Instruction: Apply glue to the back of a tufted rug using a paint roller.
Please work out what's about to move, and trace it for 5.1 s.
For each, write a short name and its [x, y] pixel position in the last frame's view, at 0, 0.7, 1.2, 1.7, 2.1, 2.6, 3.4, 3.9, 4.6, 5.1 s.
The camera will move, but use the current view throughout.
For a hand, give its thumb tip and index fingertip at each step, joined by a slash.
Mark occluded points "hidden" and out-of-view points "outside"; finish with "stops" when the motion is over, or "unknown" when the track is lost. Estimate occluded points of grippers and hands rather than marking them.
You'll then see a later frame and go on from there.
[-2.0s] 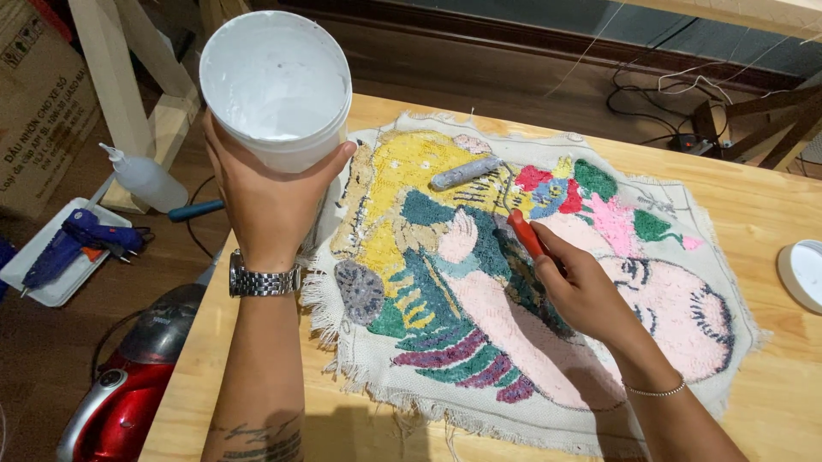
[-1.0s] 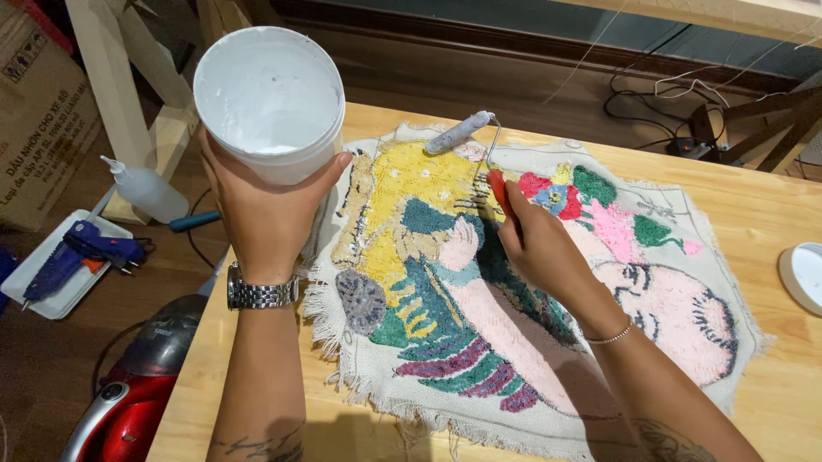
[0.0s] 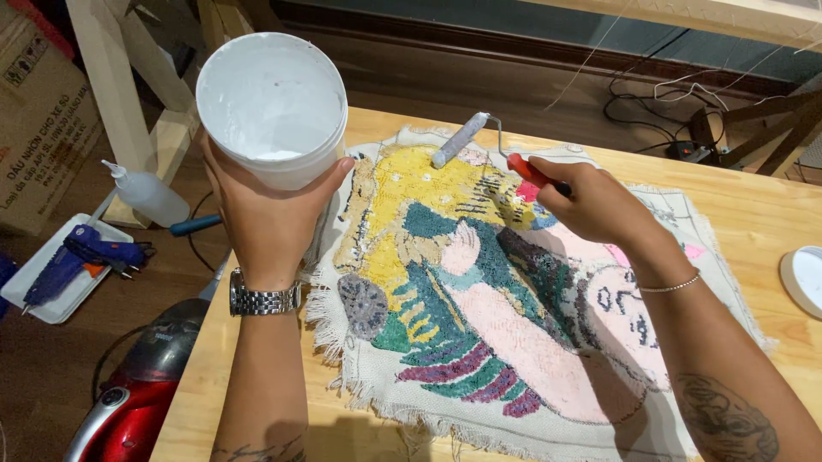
white plastic glue tub: [272, 110] [272, 111] [272, 111] [271, 114] [271, 115] [272, 119] [282, 122] stops
small paint roller with red handle: [511, 159] [485, 141] [506, 120] [511, 132] [500, 122] [516, 114] [488, 134] [518, 131] [516, 141] [524, 168]
left hand: [352, 170]/[217, 115] [350, 167]/[217, 113] [350, 167]/[219, 113] [350, 166]/[216, 107] [350, 167]/[215, 110] [348, 170]/[221, 112] [354, 172]/[237, 118] [359, 173]/[240, 117] [355, 173]/[234, 111] [359, 173]/[245, 117]
right hand: [538, 185]/[525, 157] [523, 174]/[499, 135] [548, 154]/[527, 118] [550, 146]/[532, 128] [532, 129]/[522, 119] [553, 120]/[538, 104] [525, 141]/[508, 126] [551, 138]/[535, 121] [555, 156]/[538, 134] [554, 190]/[543, 165]

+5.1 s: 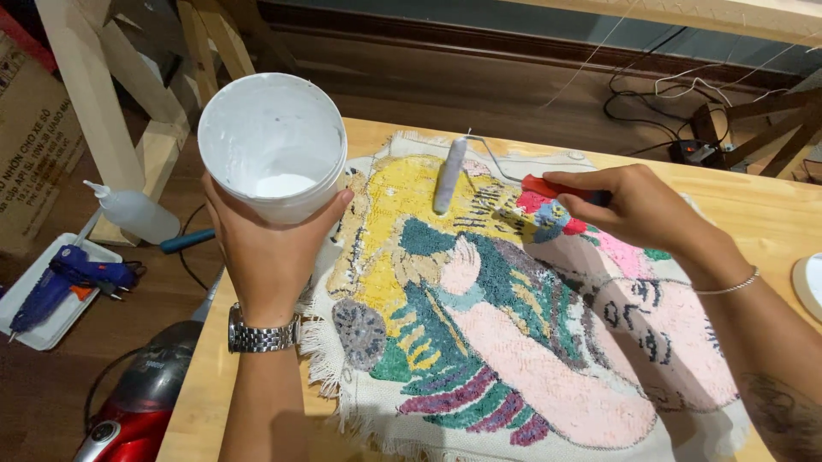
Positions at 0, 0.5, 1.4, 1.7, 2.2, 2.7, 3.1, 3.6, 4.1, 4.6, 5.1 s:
small paint roller with red handle: [524, 182] [504, 176] [479, 165] [473, 163] [478, 167] [469, 168] [449, 199] [434, 215] [459, 229] [438, 229] [448, 240]
left hand: [352, 197]/[230, 143] [352, 200]/[234, 146] [352, 199]/[230, 147] [349, 197]/[212, 142] [348, 196]/[216, 144] [351, 197]/[221, 145] [348, 193]/[214, 145] [348, 194]/[214, 147] [352, 193]/[211, 144] [353, 193]/[219, 143] [355, 194]/[220, 143]
right hand: [557, 205]/[544, 179] [542, 191]/[529, 170] [518, 178]/[500, 157] [510, 177]/[495, 158] [506, 182]/[492, 163] [498, 189]/[488, 168] [481, 217]/[473, 197] [469, 237]/[461, 214] [490, 245]/[475, 221] [478, 244]/[461, 222] [483, 249]/[467, 228]

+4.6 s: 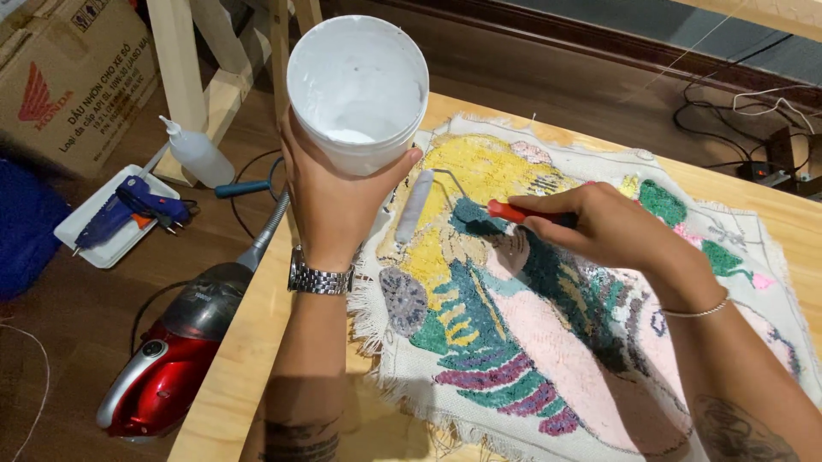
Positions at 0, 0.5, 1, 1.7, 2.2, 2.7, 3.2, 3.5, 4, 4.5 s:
white plastic glue tub: [358, 95] [361, 97] [366, 98] [344, 94] [347, 91] [365, 96] [387, 96] [407, 100] [459, 124] [452, 130]
small paint roller with red handle: [491, 208] [499, 221] [470, 225] [516, 231] [515, 229] [613, 229] [567, 235] [699, 273] [689, 295] [764, 341]
left hand: [418, 157]/[301, 90] [420, 159]/[301, 90] [420, 158]/[307, 88] [409, 154]/[294, 89] [412, 155]/[297, 89] [425, 158]/[323, 93] [438, 166]/[350, 87] [451, 178]/[373, 95] [497, 201]/[433, 110] [488, 204]/[425, 115]
right hand: [530, 229]/[516, 204] [535, 234]/[520, 212] [510, 243]/[492, 221] [548, 246]/[534, 226] [550, 244]/[529, 223] [666, 244]/[643, 227] [606, 251]/[590, 236] [756, 291]/[730, 277] [742, 323]/[723, 304] [818, 368]/[804, 360]

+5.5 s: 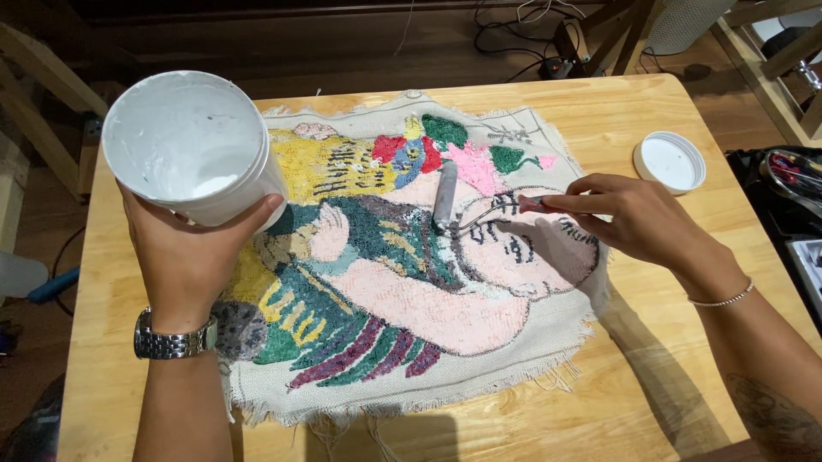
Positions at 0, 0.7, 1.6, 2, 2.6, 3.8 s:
small paint roller with red handle: [519, 203] [492, 193] [499, 152] [520, 140] [475, 140] [441, 132]
right hand: [575, 217]/[548, 203] [542, 204]/[513, 189] [549, 143]/[522, 138] [573, 123]/[539, 124] [530, 131]/[501, 118] [484, 98]/[450, 103]

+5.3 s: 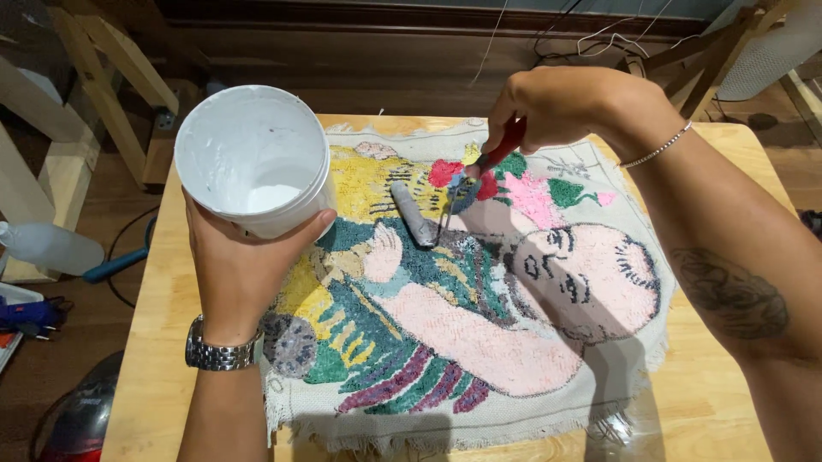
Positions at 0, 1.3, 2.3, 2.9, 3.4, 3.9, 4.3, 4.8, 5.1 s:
white plastic glue tub: [254, 162] [258, 165] [253, 164] [134, 174] [137, 202] [134, 213] stops
small paint roller with red handle: [471, 171] [463, 164] [466, 162] [442, 183] [493, 172] [505, 174] [497, 187] [518, 196] [498, 201]
left hand: [333, 220]/[224, 148] [334, 221]/[226, 149] [331, 222]/[222, 151] [217, 207]/[94, 168] [207, 218]/[71, 205] [195, 233]/[33, 224] [354, 244]/[299, 192] [385, 152]/[378, 139] [436, 138]/[426, 140]
right hand: [523, 155]/[488, 151] [521, 139]/[483, 141] [519, 149]/[486, 142] [489, 174]/[459, 167] [531, 167]/[511, 159] [548, 168]/[526, 160] [549, 183]/[526, 172] [560, 198]/[534, 184] [544, 205]/[518, 194]

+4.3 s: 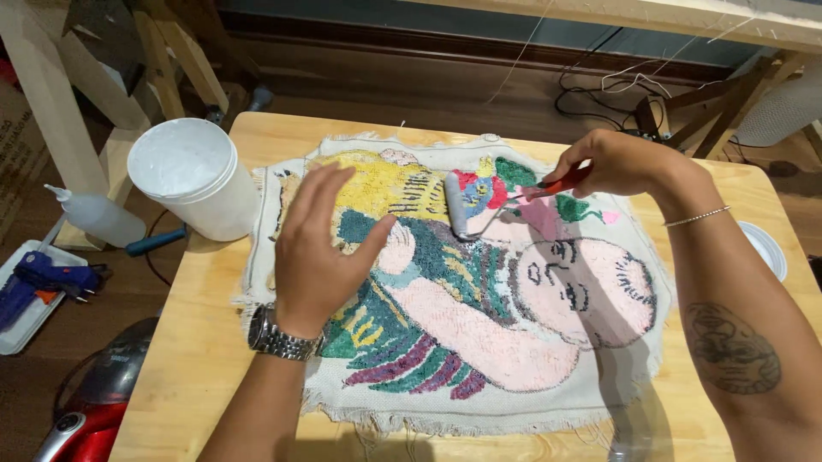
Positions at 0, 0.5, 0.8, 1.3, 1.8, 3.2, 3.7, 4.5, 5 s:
small paint roller with red handle: [523, 196] [541, 207] [522, 210] [596, 190] [577, 177] [541, 182] [529, 180] [520, 186] [528, 188]
left hand: [390, 221]/[349, 170] [423, 153]/[418, 142] [471, 147]/[461, 149] [494, 147]/[489, 156] [493, 143]/[494, 153] [477, 156]/[475, 157] stops
right hand: [572, 198]/[551, 186] [582, 213]/[558, 198] [566, 218]/[542, 205] [636, 193]/[629, 184] [620, 182]/[604, 171] [575, 188]/[558, 178] [567, 186]/[552, 170] [562, 192]/[541, 182] [571, 196]/[555, 183]

